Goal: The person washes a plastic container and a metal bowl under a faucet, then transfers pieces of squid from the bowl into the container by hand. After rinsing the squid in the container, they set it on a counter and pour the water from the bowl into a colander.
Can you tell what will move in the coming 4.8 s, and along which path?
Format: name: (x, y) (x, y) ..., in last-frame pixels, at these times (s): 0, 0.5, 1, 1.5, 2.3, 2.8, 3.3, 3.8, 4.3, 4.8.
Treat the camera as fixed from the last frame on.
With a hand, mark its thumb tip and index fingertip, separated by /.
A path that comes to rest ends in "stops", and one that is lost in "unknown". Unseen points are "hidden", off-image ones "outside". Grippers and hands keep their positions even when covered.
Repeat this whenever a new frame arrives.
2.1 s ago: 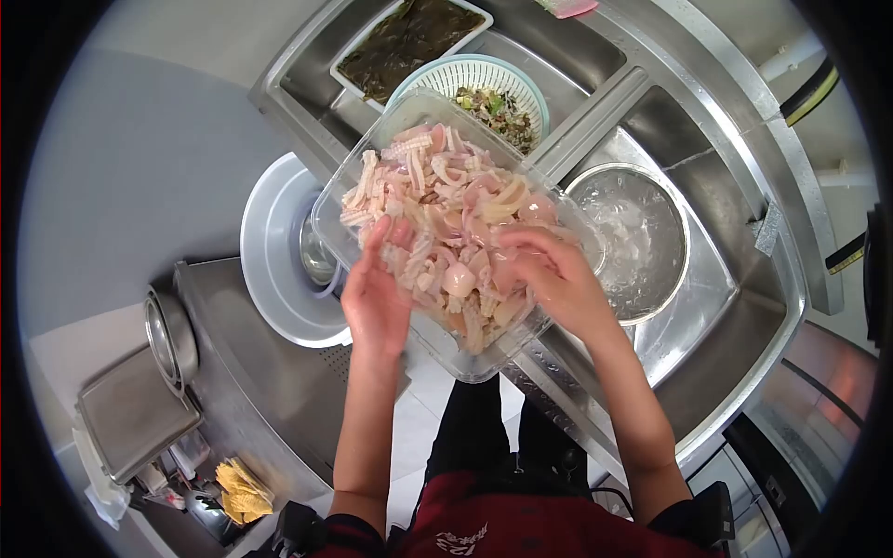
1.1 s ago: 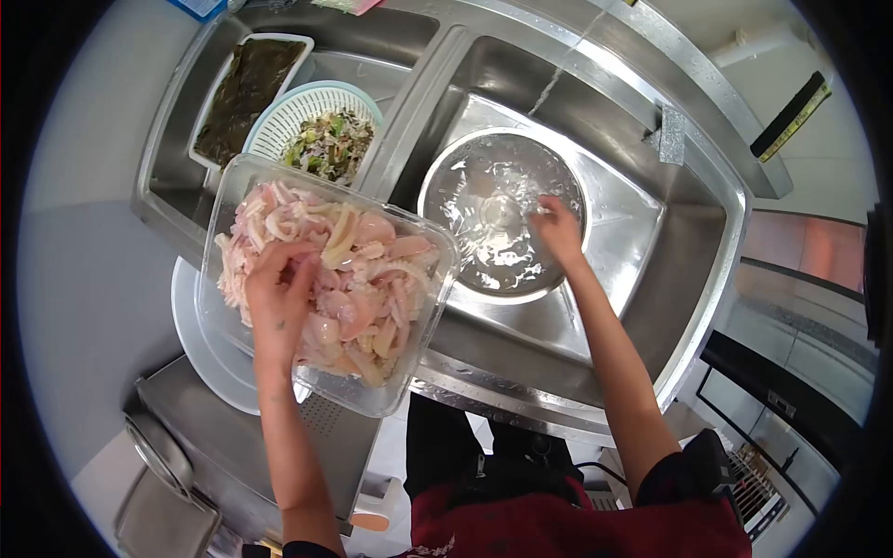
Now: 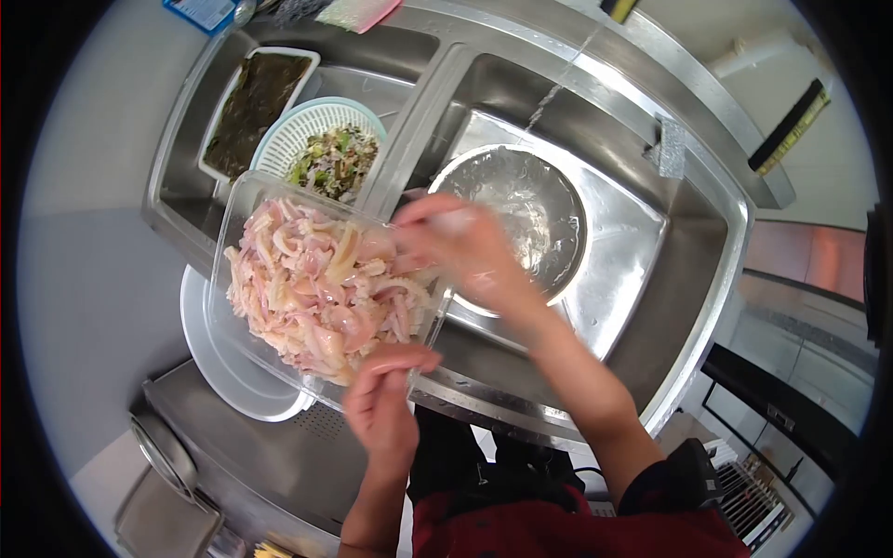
left hand: (404, 369)/(420, 361) (521, 343)/(518, 313) (488, 262)/(482, 238) (522, 229)/(514, 243) (246, 279)/(249, 270) (256, 291)/(260, 283) (271, 304)/(276, 295) (269, 310)/(274, 300) (262, 315)/(268, 303) (199, 332)/(202, 319)
right hand: (404, 236)/(399, 229) (519, 217)/(520, 197) (496, 241)/(486, 220) (537, 270)/(539, 272) (520, 198)/(517, 195) (480, 248)/(479, 231) (468, 288)/(471, 282) (466, 291)/(477, 289) (454, 285)/(459, 287) (464, 260)/(479, 271)

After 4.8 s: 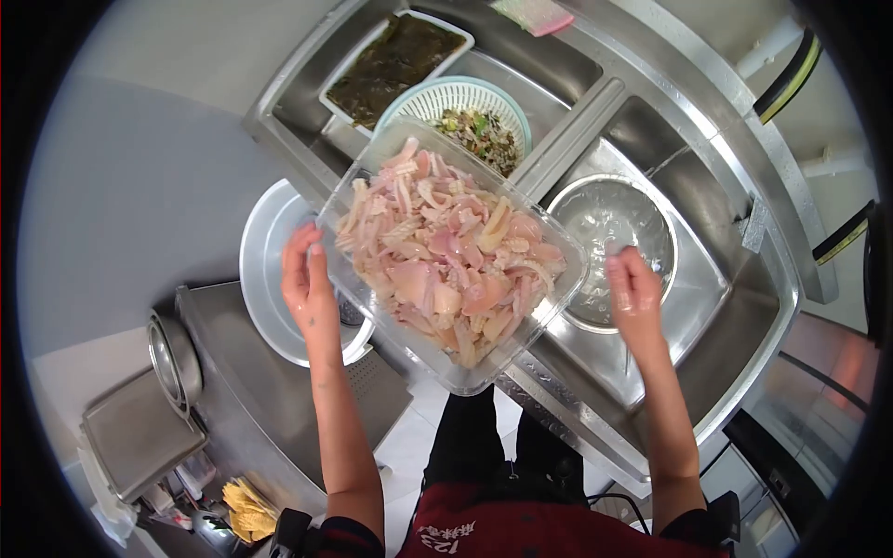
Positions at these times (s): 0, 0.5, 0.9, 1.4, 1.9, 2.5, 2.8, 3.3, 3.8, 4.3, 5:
clear plastic container of squid: (449, 255) (449, 255) (431, 258) (449, 280) (432, 286) (432, 286) (432, 286) (432, 286) (432, 286) (431, 281) (469, 309)
left hand: (318, 246)/(323, 234) (302, 219)/(298, 207) (317, 230)/(319, 229) (333, 275)/(333, 270) (346, 281)/(345, 260) (407, 240)/(420, 223) (337, 226)/(347, 207) (323, 295)/(332, 277) (375, 356)/(388, 342) (327, 255)/(337, 250) (365, 258)/(383, 242)
right hand: (605, 262)/(610, 276) (569, 301)/(572, 309) (542, 297)/(549, 314) (571, 315)/(578, 328) (475, 248)/(478, 220) (507, 280)/(511, 254) (513, 284)/(515, 257) (534, 311)/(536, 294) (430, 389)/(425, 373) (550, 339)/(552, 350) (586, 343)/(596, 315)

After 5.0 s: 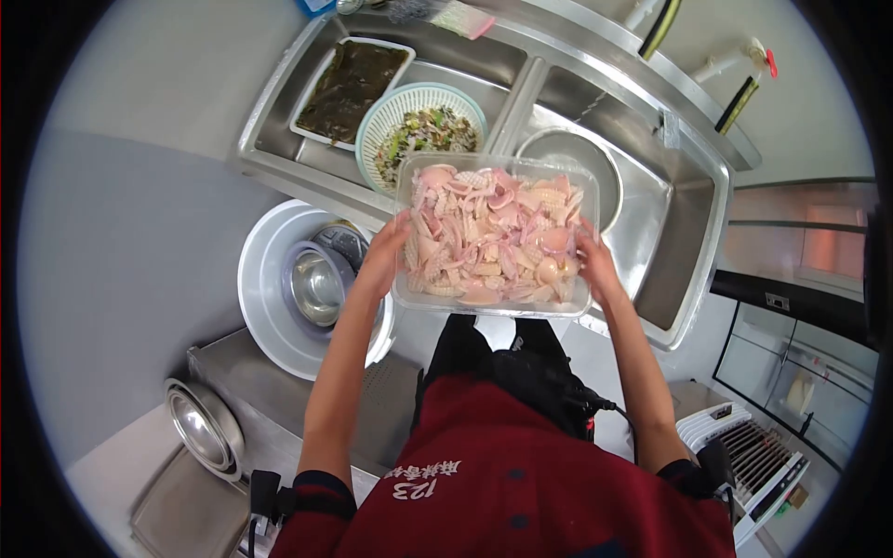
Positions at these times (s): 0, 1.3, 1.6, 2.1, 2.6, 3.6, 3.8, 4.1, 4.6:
clear plastic container of squid: (495, 234) (501, 227) (499, 228) (499, 225) (504, 228) (644, 206) (661, 200) (666, 194) (667, 193)
red faucet handle: (772, 63) (772, 63) (772, 63) (772, 63) (772, 63) (758, 49) (760, 54) (758, 55) (763, 61)
small pale squid scrap: hidden (429, 250) (420, 240) (416, 132) hidden hidden hidden hidden hidden
left hand: (407, 222)/(409, 213) (428, 259)/(426, 248) (415, 233)/(418, 234) (394, 136)/(410, 132) (418, 213)/(419, 207) (581, 236)/(583, 210) (603, 232)/(601, 202) (608, 219)/(606, 192) (607, 214)/(605, 189)
right hand: (580, 236)/(578, 220) (574, 248)/(577, 234) (574, 247)/(577, 233) (575, 248)/(578, 234) (575, 246)/(577, 233) (760, 43)/(758, 45) (773, 52)/(762, 49) (772, 54)/(761, 52) (739, 198)/(731, 191)

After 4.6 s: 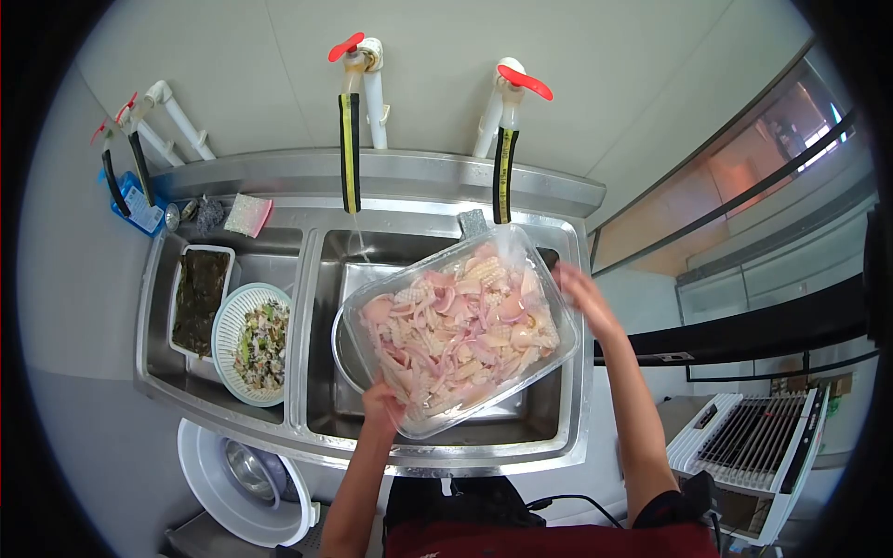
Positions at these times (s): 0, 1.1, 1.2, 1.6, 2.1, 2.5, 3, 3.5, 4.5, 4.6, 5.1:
clear plastic container of squid: (460, 329) (462, 328) (462, 328) (462, 331) (462, 331) (462, 332) (461, 331) (461, 333) (435, 352) (425, 358) (358, 448)
left hand: (392, 389)/(397, 353) (395, 385)/(400, 347) (394, 385)/(399, 349) (394, 385)/(400, 349) (396, 383)/(403, 348) (394, 384)/(402, 348) (393, 383)/(401, 349) (392, 384)/(401, 351) (367, 416)/(377, 386) (361, 426)/(370, 394) (339, 505)/(343, 472)
right hand: (564, 278)/(560, 267) (555, 312)/(547, 294) stops

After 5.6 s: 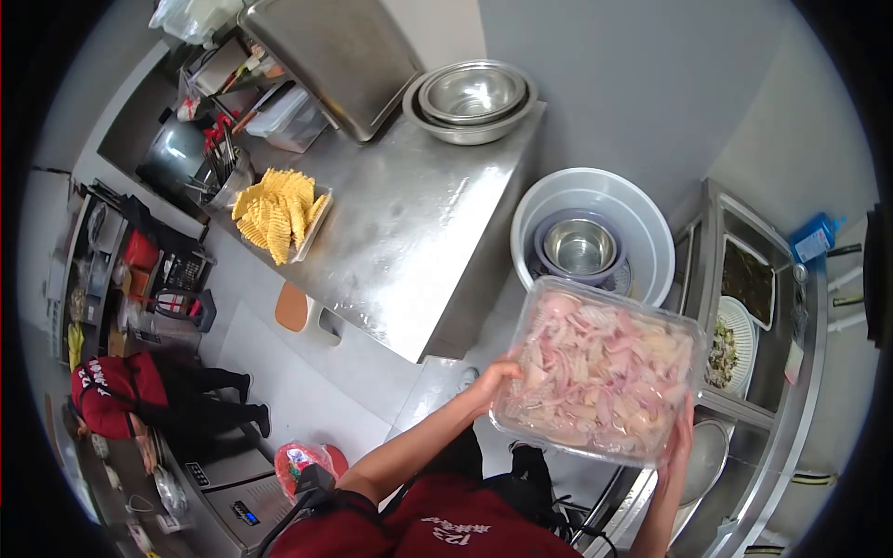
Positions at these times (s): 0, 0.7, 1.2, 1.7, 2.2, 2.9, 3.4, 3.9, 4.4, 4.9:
clear plastic container of squid: (600, 372) (564, 343) (501, 307) (440, 197) stops
large metal bowl: (698, 462) (698, 462) (698, 462) (698, 462) (706, 486) (691, 494) (719, 440) (731, 411) (733, 412) (736, 417)
left hand: (520, 378)/(542, 348) (462, 432)/(466, 401) (453, 411)/(449, 393) (447, 295)/(438, 287) (742, 482)/(734, 461) (724, 462)/(718, 460) (724, 387)/(723, 391) (724, 363)/(723, 370) (723, 360)/(719, 370) (719, 368)/(718, 379)
right hand: (685, 414)/(687, 390) (687, 294)/(671, 257) (584, 188)/(569, 169) (722, 505)/(722, 496) (700, 529)/(691, 526) (718, 534)/(704, 537) (751, 467)/(741, 475) (772, 425)/(763, 437) (775, 422)/(767, 436) (781, 421)/(773, 439)

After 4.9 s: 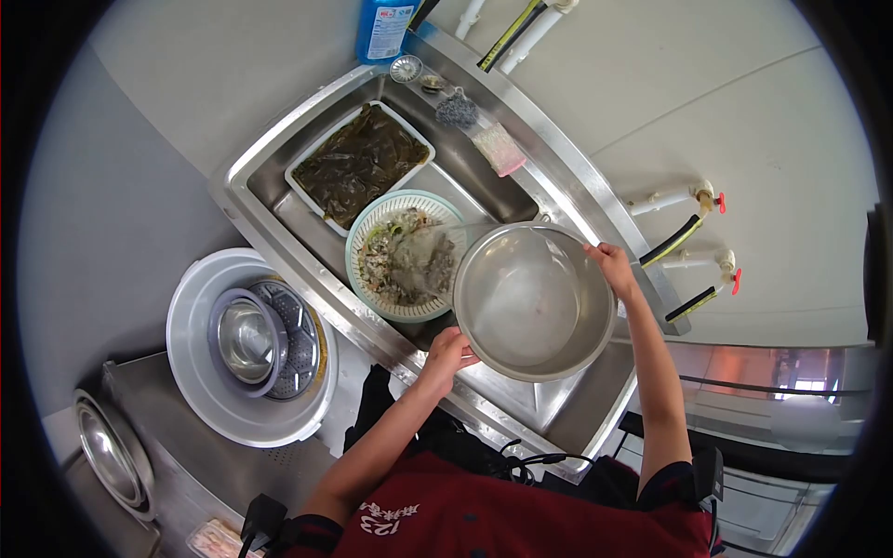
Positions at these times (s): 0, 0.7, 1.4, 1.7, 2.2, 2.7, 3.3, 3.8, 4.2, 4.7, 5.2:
large metal bowl: (534, 300) (542, 293) (575, 271) (590, 330) (601, 306) (587, 318) (584, 345) (577, 325) (623, 341) (617, 377) (530, 340)
left hand: (469, 334)/(479, 331) (472, 337)/(482, 337) (543, 336)/(554, 339) (528, 364)/(532, 362) (547, 341)/(546, 338) (536, 357)/(509, 323) (526, 379)/(504, 342) (537, 362)/(518, 331) (532, 328)/(528, 313) (530, 320)/(520, 320) (434, 432)/(425, 414)
right hand: (586, 244)/(596, 265) (585, 217)/(598, 230) (561, 157)/(569, 158) (694, 180)/(705, 184) (688, 247)/(689, 242) (532, 338)/(525, 348) (511, 310)/(510, 310) (550, 362)/(539, 357) (581, 383)/(590, 375) (604, 412)/(632, 397) (535, 364)/(521, 370)

